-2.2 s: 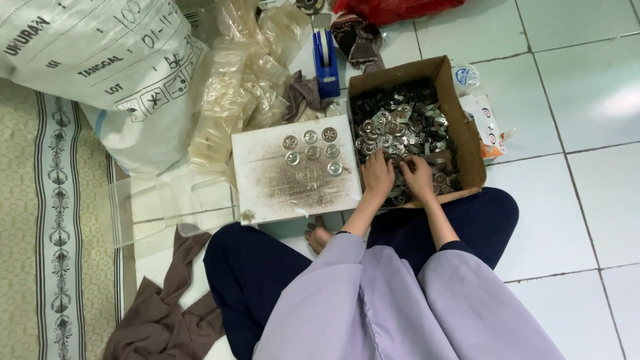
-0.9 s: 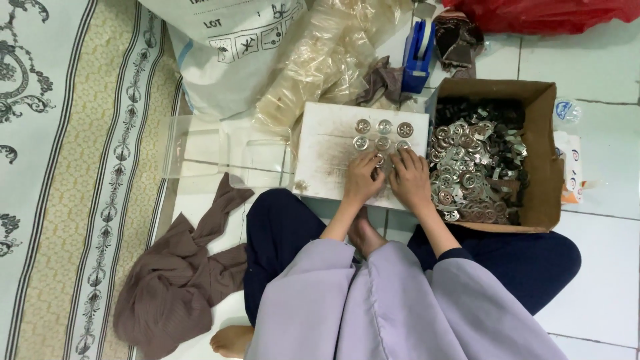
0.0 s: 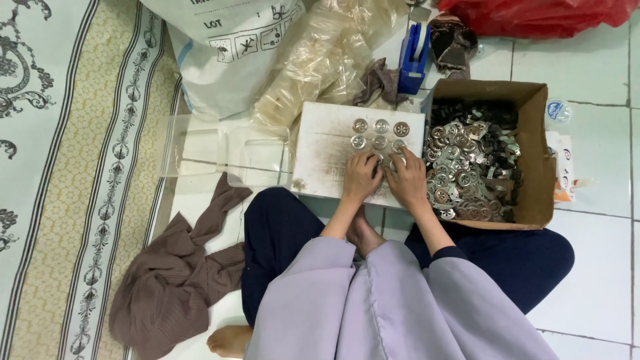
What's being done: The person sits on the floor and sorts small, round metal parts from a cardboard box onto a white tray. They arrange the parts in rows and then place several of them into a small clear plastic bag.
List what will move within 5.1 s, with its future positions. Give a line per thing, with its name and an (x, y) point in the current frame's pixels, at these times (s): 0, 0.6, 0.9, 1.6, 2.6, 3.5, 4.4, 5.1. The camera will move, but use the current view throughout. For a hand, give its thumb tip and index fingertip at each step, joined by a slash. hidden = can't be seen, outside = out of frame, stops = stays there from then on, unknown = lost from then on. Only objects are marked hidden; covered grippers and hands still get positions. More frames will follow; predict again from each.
left hand: (379, 167)/(378, 159) (466, 180)/(466, 164) (446, 188)/(451, 170) (450, 178)/(451, 175) (395, 147)/(394, 142) (359, 158)/(355, 148) (363, 155)/(356, 139) (445, 189)/(451, 167)
right hand: (387, 167)/(390, 154) (463, 182)/(474, 172) (448, 193)/(461, 166) (460, 177)/(458, 173) (433, 159)/(433, 146) (380, 166)/(380, 157) (389, 169)/(385, 161) (452, 182)/(465, 166)

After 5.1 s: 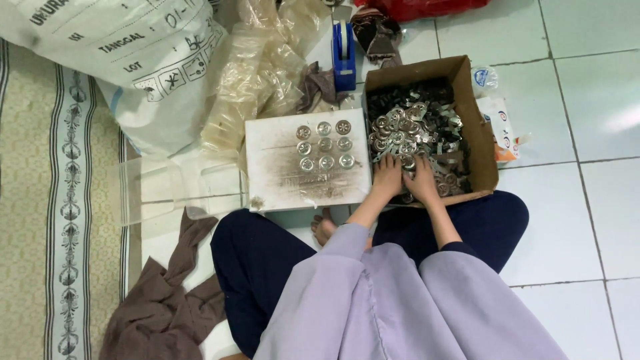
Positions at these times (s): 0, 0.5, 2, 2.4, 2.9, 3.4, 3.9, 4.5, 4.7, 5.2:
small clear plastic bag: hidden hidden hidden hidden hidden hidden (237, 108) (248, 143) (262, 159) (272, 166)
left hand: (400, 179)/(400, 156) (392, 172)/(395, 170) (291, 169)/(292, 164) (302, 170)/(290, 161) (295, 167)/(283, 161) (227, 124)/(216, 115) (232, 104)/(224, 97) (230, 143)/(227, 139) (240, 163)/(236, 155) (236, 182)/(225, 172)
right hand: (402, 171)/(411, 153) (409, 170)/(416, 152) (322, 177)/(323, 159) (319, 178)/(321, 158) (318, 178)/(320, 157) (256, 141)/(255, 122) (241, 122)/(238, 103) (254, 142)/(255, 137) (282, 130)/(281, 128) (303, 147)/(285, 153)

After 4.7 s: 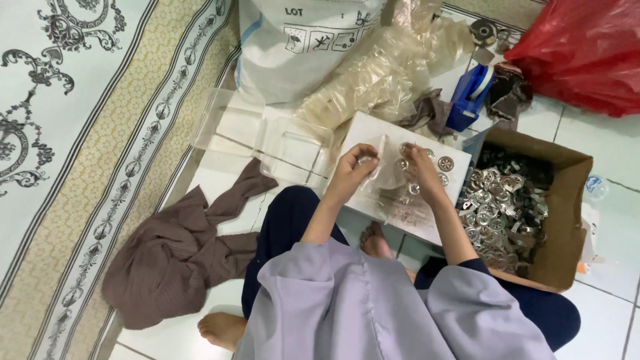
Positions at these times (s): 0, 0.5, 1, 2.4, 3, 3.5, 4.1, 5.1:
small clear plastic bag: (386, 165) (405, 180) (446, 171) (404, 173) (332, 156) (377, 169) (371, 167) (368, 168)
round metal disc with star cutout: (382, 172) (382, 172) (382, 172) (382, 172) (382, 172) hidden hidden (384, 188)
left hand: (377, 162)/(376, 152) (396, 187)/(389, 172) (338, 164)/(330, 151) (405, 203)/(392, 183) (322, 169)/(323, 153) (393, 165)/(386, 161) (384, 167)/(381, 162) (377, 166)/(374, 163)
right hand: (415, 147)/(408, 143) (425, 172)/(402, 169) (503, 187)/(502, 188) (398, 203)/(398, 196) (389, 188)/(391, 176) (381, 190)/(385, 183) (378, 195)/(385, 175) (381, 196)/(390, 179)

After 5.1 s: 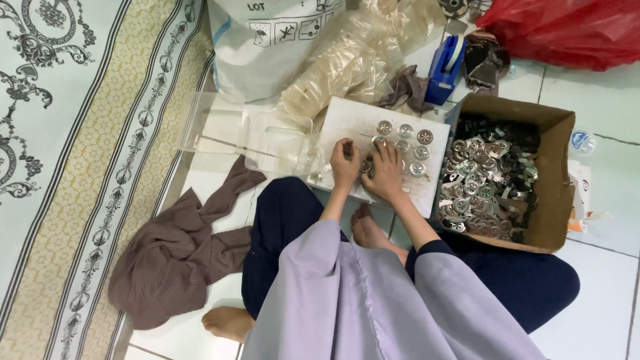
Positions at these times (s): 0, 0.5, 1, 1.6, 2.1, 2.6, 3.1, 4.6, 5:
small clear plastic bag: (345, 148) (343, 147) (348, 141) (366, 155) (357, 145) (335, 130) (375, 161) (354, 135) (361, 138)
round metal disc with star cutout: (366, 166) (364, 166) (371, 154) (377, 139) hidden hidden hidden hidden hidden
round silver metal disc: (377, 162) (377, 162) (377, 162) (377, 162) (377, 162) (379, 159) (400, 149) hidden hidden
left hand: (354, 144)/(351, 142) (352, 142)/(349, 139) (350, 131)/(348, 128) (366, 144)/(362, 136) (349, 133)/(344, 127) (336, 124)/(332, 119) (371, 140)/(368, 138) (358, 119)/(353, 117) (367, 131)/(362, 128)
right hand: (364, 175)/(370, 157) (359, 179)/(371, 155) (367, 164)/(371, 157) (374, 143)/(384, 134) (375, 137)/(375, 125) (376, 163)/(385, 153) (395, 149)/(402, 148) (371, 158)/(383, 143) (373, 162)/(383, 148)

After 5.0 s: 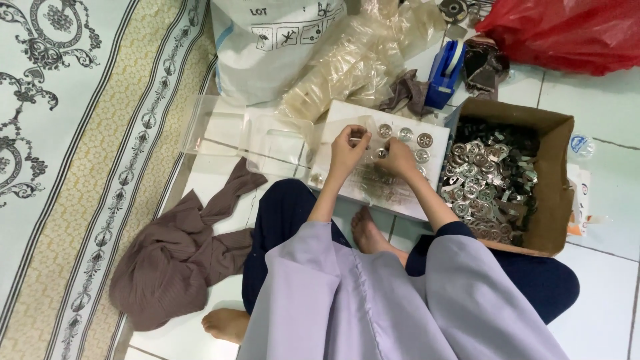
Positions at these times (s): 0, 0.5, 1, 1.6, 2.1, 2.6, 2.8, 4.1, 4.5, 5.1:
small clear plastic bag: (364, 140) (369, 145) (361, 139) (353, 118) (363, 112) (379, 93) (396, 101) (376, 81) (390, 71) (390, 79)
round silver metal disc: (381, 153) (390, 129) (357, 136) hidden hidden hidden hidden hidden hidden hidden
round metal disc with star cutout: (385, 131) (385, 131) (385, 131) (385, 140) (385, 146) (451, 99) (423, 99) hidden hidden hidden
round silver metal disc: (405, 134) (405, 134) (405, 134) (405, 134) (405, 134) (405, 134) (405, 134) (415, 138) (423, 91) hidden
left hand: (370, 133)/(365, 129) (367, 127)/(364, 126) (347, 121)/(345, 121) (356, 100)/(352, 97) (370, 92)/(367, 89) (381, 77)/(378, 72) (397, 79)/(396, 74) (380, 60)/(380, 55) (395, 49)/(395, 49) (395, 57)/(394, 59)
right hand: (375, 164)/(385, 150) (387, 131)/(392, 128) (383, 127)/(383, 119) (383, 143)/(381, 137) (385, 154)/(387, 154) (458, 104)/(453, 96) (420, 88)/(413, 84) (411, 136)/(417, 122) (421, 84)/(421, 82) (406, 48)/(409, 44)

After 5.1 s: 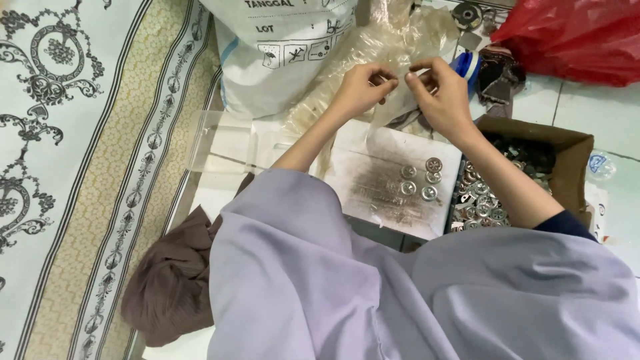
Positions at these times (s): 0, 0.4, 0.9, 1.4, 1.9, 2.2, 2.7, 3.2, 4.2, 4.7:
small clear plastic bag: (392, 105) (388, 104) (396, 140) (409, 158) (414, 149) (392, 142) (398, 95) (401, 104) (394, 168) (399, 177)
round silver metal disc: (408, 172) (408, 172) (408, 171) (446, 151) (432, 152) (379, 152) hidden hidden hidden hidden
round metal disc with star cutout: (433, 165) (433, 165) (433, 165) (433, 165) (433, 165) (433, 165) (435, 166) (444, 129) hidden hidden
left hand: (397, 82)/(396, 82) (393, 84)/(394, 83) (406, 127)/(401, 124) (411, 147)/(407, 145) (419, 139)/(415, 136) (405, 122)/(402, 118) (419, 60)/(415, 64) (408, 78)/(405, 82) (389, 157)/(379, 154) (403, 165)/(394, 160)
right hand: (409, 74)/(412, 69) (406, 170)/(403, 147) (411, 182)/(407, 163) (438, 145)/(442, 142) (422, 144)/(434, 135) (429, 143)/(433, 139) (431, 173)/(432, 156) (442, 127)/(435, 129) (424, 172)/(428, 158) (430, 174)/(431, 166)

